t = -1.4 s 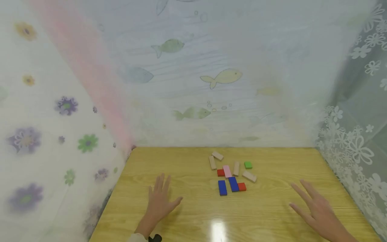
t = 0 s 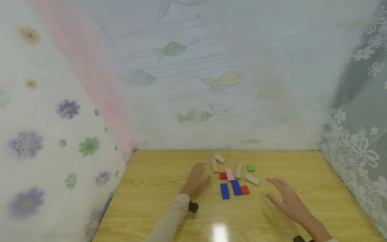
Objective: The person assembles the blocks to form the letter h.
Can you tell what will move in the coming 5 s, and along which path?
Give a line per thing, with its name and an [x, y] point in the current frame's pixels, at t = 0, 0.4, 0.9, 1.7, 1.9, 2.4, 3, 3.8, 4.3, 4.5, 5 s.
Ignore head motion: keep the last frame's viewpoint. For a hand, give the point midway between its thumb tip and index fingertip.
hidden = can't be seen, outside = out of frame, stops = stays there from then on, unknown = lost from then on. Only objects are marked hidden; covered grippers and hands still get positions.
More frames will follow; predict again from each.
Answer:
plain wooden block: [214, 165] [214, 165] [215, 166] [213, 171] [213, 173] [209, 181] [200, 192] [198, 216] [196, 229] stops
left hand: [207, 169] [211, 166] [214, 165] [213, 170] [212, 172] [209, 180] [201, 191] [199, 215] [198, 229] [198, 232] [197, 232]
right hand: [263, 186] [256, 184] [248, 179] [244, 174] [242, 173] [239, 171] [237, 170] [235, 170] [235, 170] [235, 171] [239, 168]

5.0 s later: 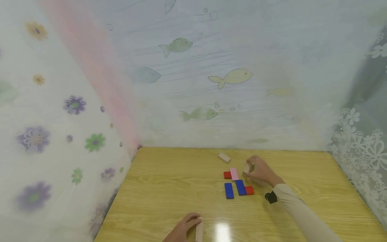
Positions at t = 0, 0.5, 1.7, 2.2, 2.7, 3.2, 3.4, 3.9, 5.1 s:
plain wooden block: [247, 168] [246, 166] [231, 169] [225, 173] [217, 181] [211, 188] [209, 191] [205, 196] [201, 206]
right hand: [244, 168] [242, 166] [228, 168] [223, 173] [214, 180] [208, 187] [206, 190] [202, 196] [197, 206]

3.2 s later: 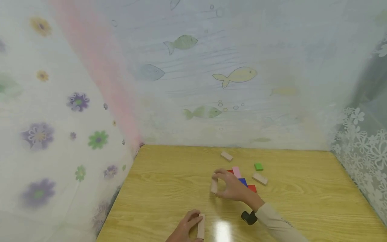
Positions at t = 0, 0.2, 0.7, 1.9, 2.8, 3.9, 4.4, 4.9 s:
plain wooden block: [214, 186] [212, 189] [208, 195] [203, 204] [202, 206] [203, 202] stops
left hand: [202, 228] [202, 227] [202, 228] [202, 227] [202, 227] [203, 213] stops
right hand: [211, 185] [209, 189] [205, 194] [200, 204] [201, 204] [216, 187] [235, 178] [245, 173]

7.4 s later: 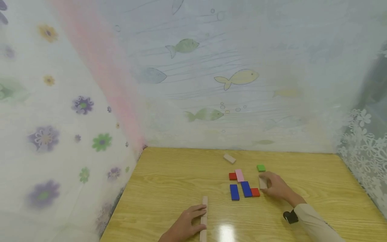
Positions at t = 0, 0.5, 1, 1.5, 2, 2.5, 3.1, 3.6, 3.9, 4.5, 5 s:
plain wooden block: [263, 183] [264, 182] [257, 179] [245, 177] [233, 178] [221, 180] [213, 182] [208, 187] [207, 188] stops
right hand: [258, 183] [259, 181] [252, 178] [240, 177] [229, 177] [217, 179] [209, 182] [204, 185] [202, 187] stops

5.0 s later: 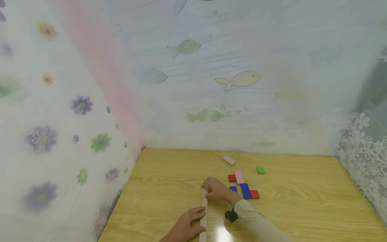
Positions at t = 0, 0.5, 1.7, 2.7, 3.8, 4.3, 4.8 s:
right hand: [202, 191] [203, 191] [211, 179] [220, 162] stops

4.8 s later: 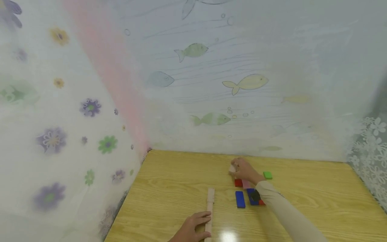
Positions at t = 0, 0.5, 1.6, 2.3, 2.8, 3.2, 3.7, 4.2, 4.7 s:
plain wooden block: [233, 169] [232, 169] [221, 173] [215, 176] [213, 179] [212, 180] [212, 181] stops
right hand: [229, 168] [229, 169] [218, 172] [212, 176] [211, 180] stops

